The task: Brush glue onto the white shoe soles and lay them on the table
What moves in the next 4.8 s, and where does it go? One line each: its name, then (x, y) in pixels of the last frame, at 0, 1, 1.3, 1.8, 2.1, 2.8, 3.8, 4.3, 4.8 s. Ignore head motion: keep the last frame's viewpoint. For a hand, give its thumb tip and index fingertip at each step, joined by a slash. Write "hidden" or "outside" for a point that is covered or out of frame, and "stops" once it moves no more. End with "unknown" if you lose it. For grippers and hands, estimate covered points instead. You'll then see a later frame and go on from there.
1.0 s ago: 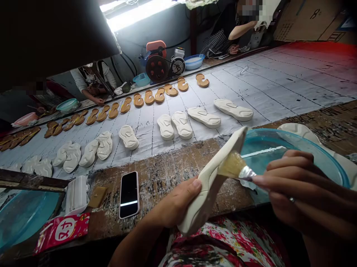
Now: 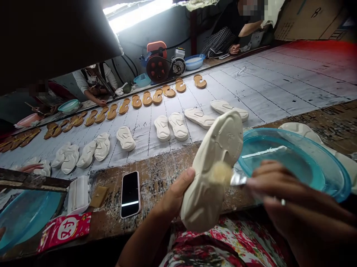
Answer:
wooden-handled glue brush: (279, 196) (272, 229) (275, 237) (304, 195) (298, 160) (265, 214) (236, 239) (255, 237) (266, 215)
white shoe sole: (213, 171) (195, 162) (192, 158) (186, 155) (191, 158) (209, 169) (184, 155) (196, 169) (193, 166)
left hand: (193, 167)/(212, 176) (176, 154)/(205, 151) (176, 154)/(200, 150) (178, 154)/(192, 148) unknown
right hand: (266, 199)/(252, 198) (254, 232)/(241, 217) (255, 220)/(241, 216) (274, 186)/(270, 186) (267, 169)/(273, 173) (233, 204)/(223, 198) (222, 225)/(210, 218) (245, 223)/(233, 226) (244, 207)/(235, 201)

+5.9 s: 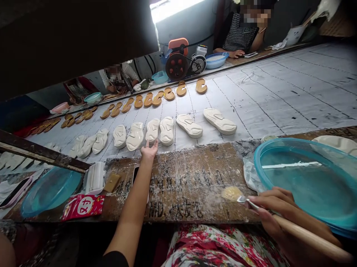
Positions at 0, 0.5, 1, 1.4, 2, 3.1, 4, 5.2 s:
wooden-handled glue brush: (282, 222) (322, 175) (343, 191) (315, 212) hidden (318, 219) outside outside
white shoe sole: (167, 130) (167, 130) (197, 152) (235, 183) (234, 172) (233, 180) (205, 162) (208, 182)
left hand: (145, 137)/(150, 136) (165, 127)/(164, 128) (186, 146)/(203, 148) (209, 169)/(233, 187) (218, 181)/(228, 188) (206, 170)/(229, 184) (182, 153)/(212, 152) (200, 168)/(222, 172)
right hand: (259, 208)/(254, 202) (281, 178)/(290, 185) (306, 181)/(306, 188) (282, 197)/(270, 189) unknown

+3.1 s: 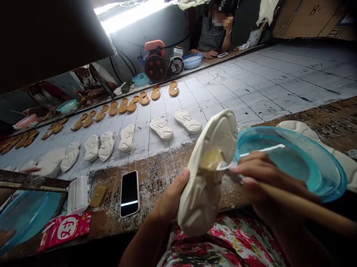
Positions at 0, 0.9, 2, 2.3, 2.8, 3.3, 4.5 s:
wooden-handled glue brush: (276, 194) (260, 248) (313, 158) (290, 196) (267, 221) (252, 234) hidden
white shoe sole: (208, 172) (184, 160) (194, 177) (201, 174) (196, 168) (189, 160) (185, 161)
left hand: (189, 166)/(211, 176) (166, 154)/(193, 148) (187, 165)/(207, 166) (190, 157)/(214, 158) unknown
right hand: (242, 179)/(233, 172) (244, 229)/(234, 230) (271, 161)/(274, 168) (259, 187)/(253, 186) (240, 208)/(234, 212) (232, 225)/(223, 223) unknown

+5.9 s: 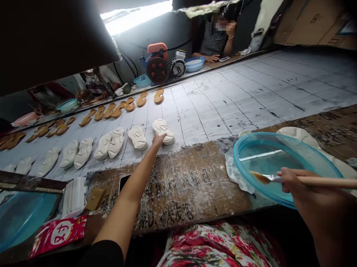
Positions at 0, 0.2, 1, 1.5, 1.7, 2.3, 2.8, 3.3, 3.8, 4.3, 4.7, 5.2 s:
wooden-handled glue brush: (307, 181) (297, 162) (302, 194) (289, 226) (273, 231) (280, 212) (272, 242) (288, 256) (264, 235) (297, 215) (297, 165) (266, 228)
white shoe sole: hidden (164, 131) (221, 189) (214, 170) (214, 174) (215, 178) (207, 176) (196, 168) (193, 161) (185, 158) (187, 184) (208, 175)
right hand: (280, 172)/(279, 176) (261, 167)/(267, 172) (258, 193)/(248, 179) (258, 208)/(247, 205) (251, 219)/(241, 217) (255, 260)/(240, 231) (237, 219)/(227, 217) (259, 243)/(249, 236) (241, 222)/(231, 209) (272, 199)/(267, 194) (270, 171)/(272, 175) (236, 213)/(227, 206)

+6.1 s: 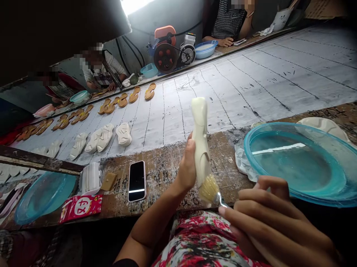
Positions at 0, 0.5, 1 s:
wooden-handled glue brush: (245, 231) (265, 229) (282, 211)
white shoe sole: (201, 148) (200, 152) (199, 156)
right hand: (232, 242)/(225, 216) (251, 214)/(239, 216) (263, 203)/(249, 197)

